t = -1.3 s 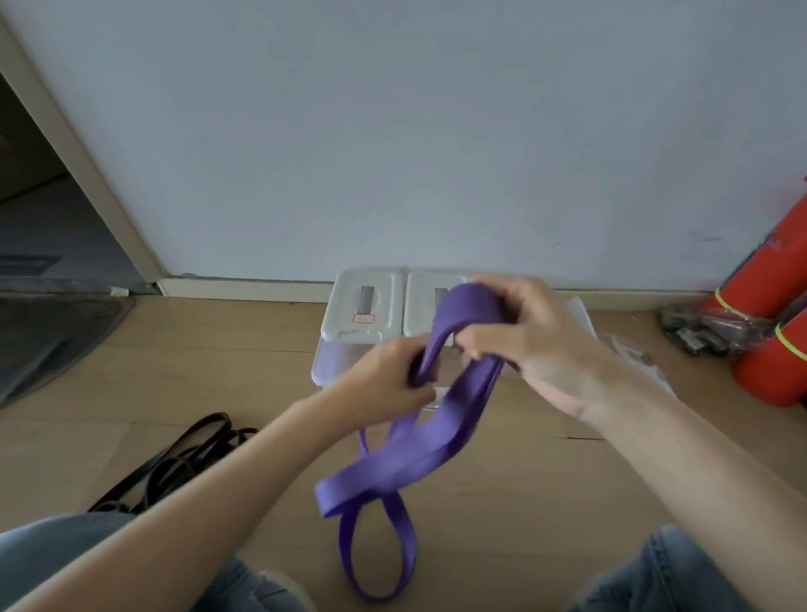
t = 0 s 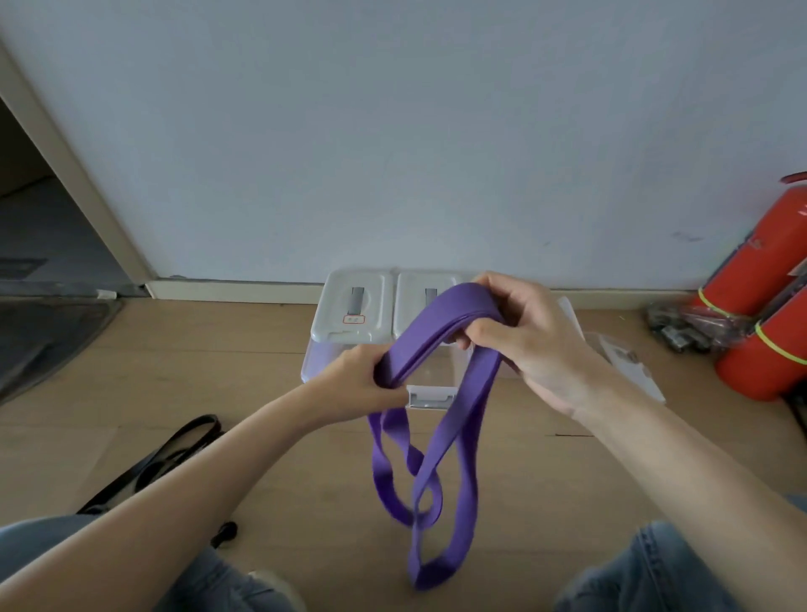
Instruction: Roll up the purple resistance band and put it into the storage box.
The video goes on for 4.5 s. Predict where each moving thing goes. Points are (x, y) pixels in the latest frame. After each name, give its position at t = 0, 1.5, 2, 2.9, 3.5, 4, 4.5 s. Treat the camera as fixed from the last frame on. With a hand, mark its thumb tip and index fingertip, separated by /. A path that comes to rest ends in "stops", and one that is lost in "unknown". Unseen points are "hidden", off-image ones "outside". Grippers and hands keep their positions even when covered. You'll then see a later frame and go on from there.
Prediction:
purple resistance band: (456, 379) (504, 387) (501, 403) (470, 402) (430, 441) (458, 370) (448, 353)
left hand: (401, 390)/(388, 387) (357, 379)/(354, 361) (356, 307)/(396, 339) (389, 409)/(383, 385) (443, 360)/(425, 385) (409, 327)/(430, 362) (436, 361)/(417, 368)
right hand: (458, 331)/(458, 316) (482, 308)/(474, 292) (502, 344)/(485, 332) (480, 303)/(473, 290) (413, 402)/(412, 321) (418, 371)/(441, 369) (431, 335)/(428, 331)

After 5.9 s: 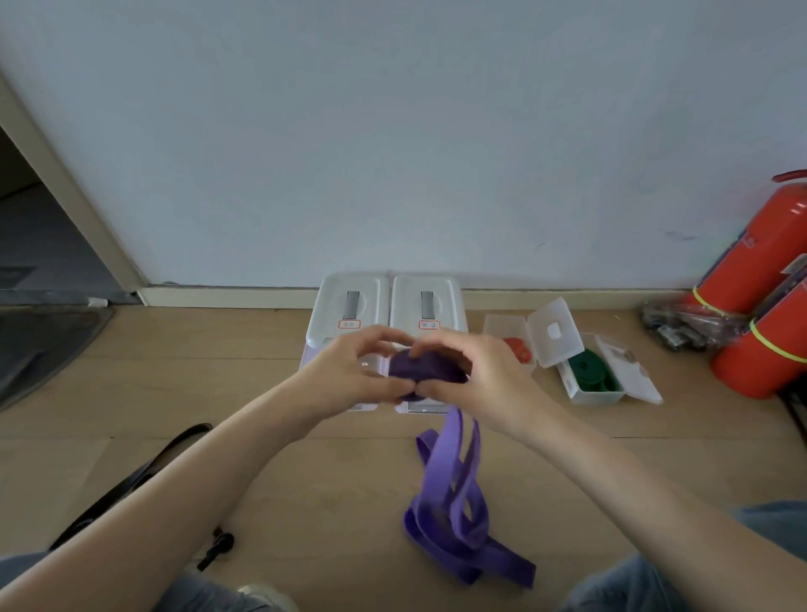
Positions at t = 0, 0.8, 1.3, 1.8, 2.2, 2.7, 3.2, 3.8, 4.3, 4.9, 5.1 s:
purple resistance band: (430, 371) (420, 342) (432, 383) (420, 350) (409, 317) (422, 364) (414, 326) (391, 289) (431, 350) (420, 359) (425, 387)
left hand: (414, 387)/(419, 354) (416, 362)/(409, 344) (424, 406)/(429, 374) (410, 366)/(410, 343) (400, 317)/(396, 310) (420, 371)/(420, 344) (417, 349)/(417, 323) (372, 279)/(373, 277) (423, 355)/(422, 303) (411, 362)/(407, 333) (425, 402)/(410, 384)
right hand: (413, 388)/(409, 359) (416, 353)/(421, 315) (426, 402)/(405, 354) (422, 370)/(423, 330) (422, 348)/(440, 319) (418, 364)/(421, 318) (429, 338)/(447, 315) (424, 357)/(431, 323) (437, 338)/(436, 311) (437, 361)/(444, 324) (437, 388)/(445, 342)

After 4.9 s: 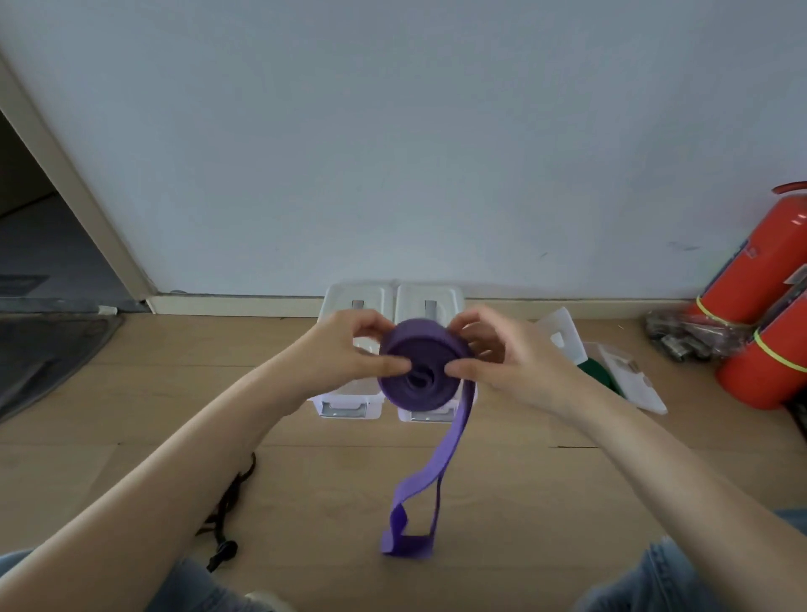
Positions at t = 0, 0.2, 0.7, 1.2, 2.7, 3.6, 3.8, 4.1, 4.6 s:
purple resistance band: (424, 366) (428, 393) (423, 314) (403, 334) (414, 401) (423, 395) (411, 383) (378, 371) (338, 373)
left hand: (414, 369)/(411, 340) (428, 408)/(414, 391) (415, 331)/(419, 315) (404, 294)/(400, 296) (427, 356)/(418, 370) (406, 332)/(427, 360) (380, 342)/(399, 350) (354, 348)/(366, 341) (319, 364)/(323, 358)
right hand: (440, 367)/(447, 332) (440, 394)/(448, 349) (446, 342)/(472, 321) (446, 354)/(460, 328) (426, 386)/(432, 334) (443, 376)/(442, 345) (422, 360)/(419, 334) (417, 337)/(404, 340) (320, 402)/(357, 360)

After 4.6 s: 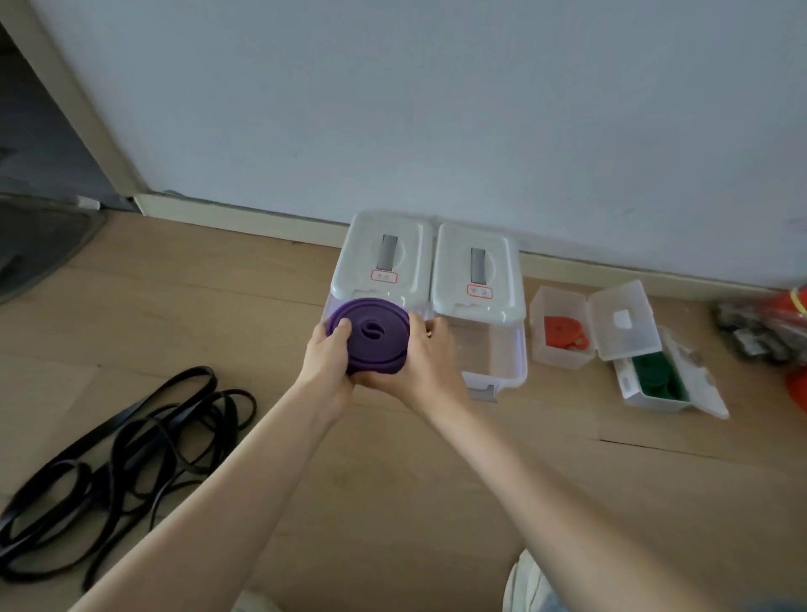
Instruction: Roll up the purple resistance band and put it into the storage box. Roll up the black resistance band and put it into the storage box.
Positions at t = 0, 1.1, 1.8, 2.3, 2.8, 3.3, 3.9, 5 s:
wide black resistance band: (95, 480) (95, 480) (95, 480) (200, 491) (339, 509) outside hidden hidden
thin black resistance band: (208, 435) (208, 435) (208, 435) (351, 496) (453, 592) stops
left hand: (349, 321)/(353, 313) (323, 339)/(324, 310) (233, 504)/(215, 473) (415, 515)/(431, 463) (435, 497)/(442, 465) (480, 530)/(483, 545) (469, 543)/(485, 510) (711, 572)/(726, 582)
right hand: (348, 375)/(397, 322) (348, 347)/(386, 329) (220, 447)/(224, 412) (405, 439)/(413, 464) (506, 443)/(471, 448) (637, 399)/(647, 380) (782, 389)/(778, 370) outside

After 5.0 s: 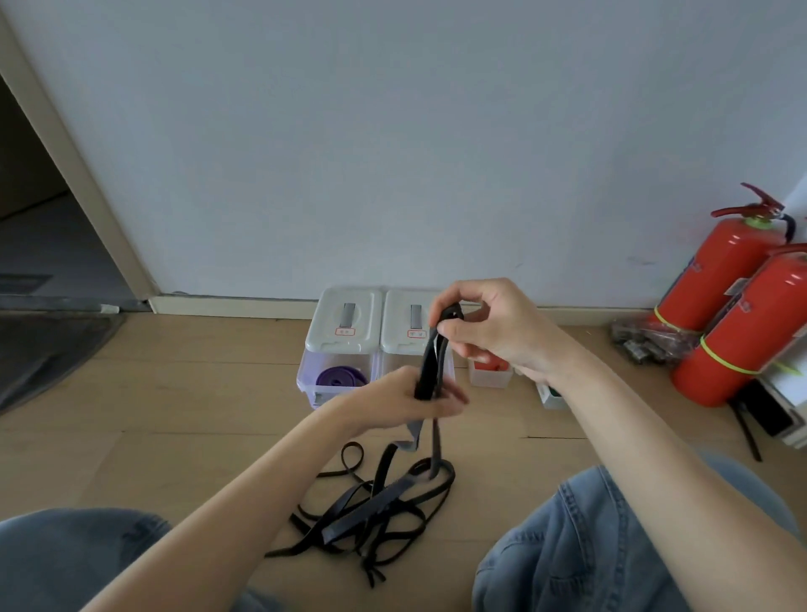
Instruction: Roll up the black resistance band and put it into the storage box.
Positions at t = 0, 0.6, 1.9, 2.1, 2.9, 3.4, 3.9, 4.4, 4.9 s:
wide black resistance band: (429, 385) (352, 421) (418, 427) (403, 417) (432, 387) (423, 374) (400, 330) (391, 303) (411, 341)
left hand: (460, 404)/(466, 406) (415, 353)/(409, 354) (405, 327)/(401, 317) (405, 314)/(402, 307) (407, 337)/(407, 342) (402, 381)/(404, 376) (393, 322)/(395, 315) (378, 305)/(376, 297) (398, 353)/(399, 328)
right hand: (442, 330)/(435, 328) (406, 396)/(423, 342) (397, 346)/(407, 319) (400, 336)/(405, 322) (396, 360)/(401, 325) (400, 368)/(379, 363) (398, 334)/(405, 317) (392, 339)/(404, 318) (407, 344)/(397, 326)

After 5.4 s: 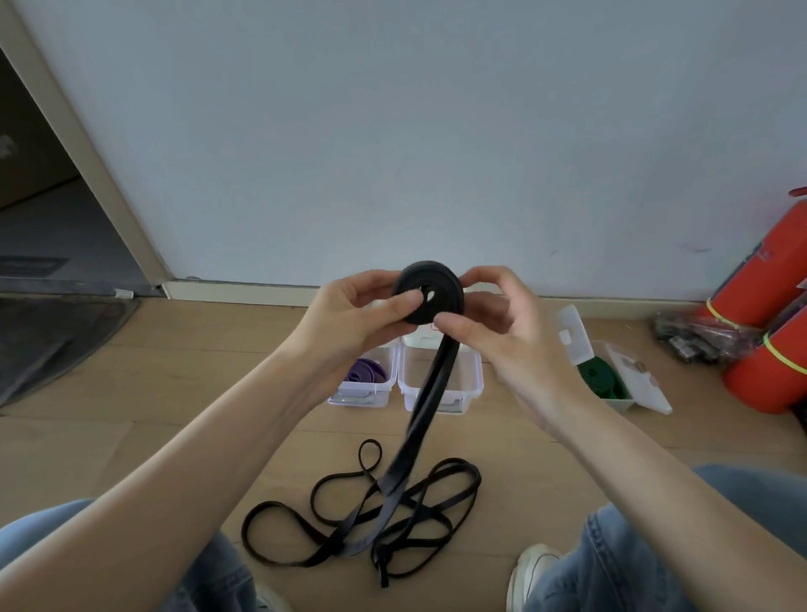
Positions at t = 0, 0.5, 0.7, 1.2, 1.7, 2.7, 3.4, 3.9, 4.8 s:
wide black resistance band: (430, 294) (439, 333) (412, 264) (446, 327) (409, 256) (442, 256) (438, 290) (440, 338) (425, 296)
left hand: (421, 300)/(426, 289) (434, 340)/(430, 330) (405, 273)/(411, 270) (451, 338)/(454, 317) (406, 253)/(413, 255) (425, 273)/(423, 271) (430, 289)/(434, 281) (441, 318)/(448, 321) (402, 276)/(403, 275)
right hand: (439, 315)/(454, 291) (436, 321)/(427, 284) (444, 317)/(463, 291) (452, 295)/(436, 278) (443, 311)/(446, 289) (458, 283)/(490, 255) (462, 304)/(488, 290) (465, 344)/(472, 312) (455, 325)/(475, 297)

